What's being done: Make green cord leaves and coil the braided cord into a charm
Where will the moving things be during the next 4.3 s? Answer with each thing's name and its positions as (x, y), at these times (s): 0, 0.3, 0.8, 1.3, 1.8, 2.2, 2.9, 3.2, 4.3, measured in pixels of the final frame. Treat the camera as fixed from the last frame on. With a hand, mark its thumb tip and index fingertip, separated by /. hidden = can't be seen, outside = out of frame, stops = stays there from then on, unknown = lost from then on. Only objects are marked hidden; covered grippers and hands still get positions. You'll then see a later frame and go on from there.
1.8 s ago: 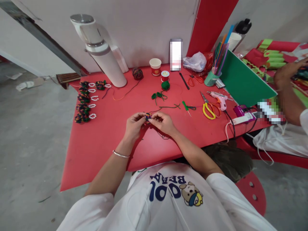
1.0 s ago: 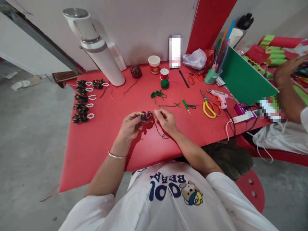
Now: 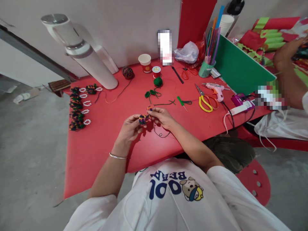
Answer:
right hand: (145, 111)/(149, 113) (148, 108)/(151, 111) (147, 109)/(150, 112) (145, 114)/(148, 113) (146, 113)/(148, 111) (146, 114)/(149, 112) (144, 118)/(144, 117) (144, 112)/(147, 118) (147, 107)/(149, 105)

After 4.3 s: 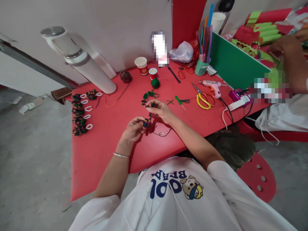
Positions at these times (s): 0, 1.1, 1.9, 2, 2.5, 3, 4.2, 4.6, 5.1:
multicolored braided cord: (147, 122) (140, 120) (137, 119) (137, 119) (137, 121) (136, 118) (140, 118) stops
right hand: (145, 108)/(147, 106) (137, 145)/(136, 148) (138, 129)/(140, 129) (137, 129)/(141, 127) (139, 139)/(141, 131) (145, 148)/(146, 146) (143, 123)/(147, 121) (142, 123)/(144, 120) (141, 122)/(143, 116)

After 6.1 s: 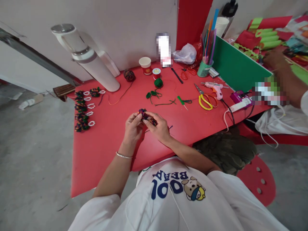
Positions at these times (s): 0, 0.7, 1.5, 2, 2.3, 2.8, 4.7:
right hand: (144, 120)/(144, 113) (149, 119)/(148, 118) (151, 120)/(150, 120) (153, 117)/(150, 117) (153, 126)/(151, 126) unknown

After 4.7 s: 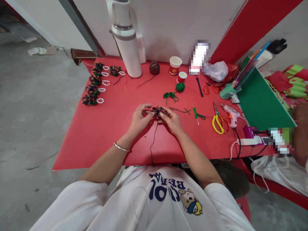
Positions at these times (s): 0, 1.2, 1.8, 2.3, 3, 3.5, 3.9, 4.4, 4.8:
right hand: (159, 113)/(158, 107) (159, 115)/(157, 107) (159, 115)/(158, 108) (160, 116)/(159, 112) (162, 114)/(159, 111) (158, 118)/(157, 115) stops

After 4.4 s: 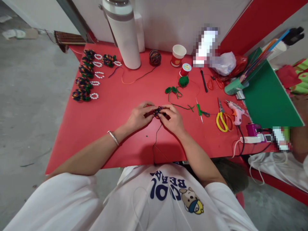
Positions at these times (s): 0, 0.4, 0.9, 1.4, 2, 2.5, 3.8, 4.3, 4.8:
left hand: (153, 113)/(158, 108) (154, 115)/(159, 108) (155, 117)/(162, 114) (155, 117)/(162, 115) (154, 115)/(159, 111) (152, 110)/(153, 113) (153, 115)/(157, 113) stops
right hand: (159, 114)/(158, 113) (160, 115)/(158, 113) (165, 111)/(164, 110) (164, 108)/(163, 107) (159, 118)/(159, 114) (158, 115)/(158, 114) (164, 114)/(160, 113) (163, 115)/(161, 115) (161, 113)/(160, 114)

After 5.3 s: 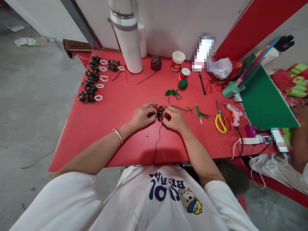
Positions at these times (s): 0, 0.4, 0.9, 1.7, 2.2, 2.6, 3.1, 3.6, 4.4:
right hand: (164, 117)/(164, 117) (164, 118)/(164, 118) (164, 113)/(164, 112) (164, 112)/(163, 114) (165, 114)/(161, 113) (163, 115)/(161, 115) (162, 117)/(161, 116) (162, 118)/(163, 119) (164, 116)/(161, 112)

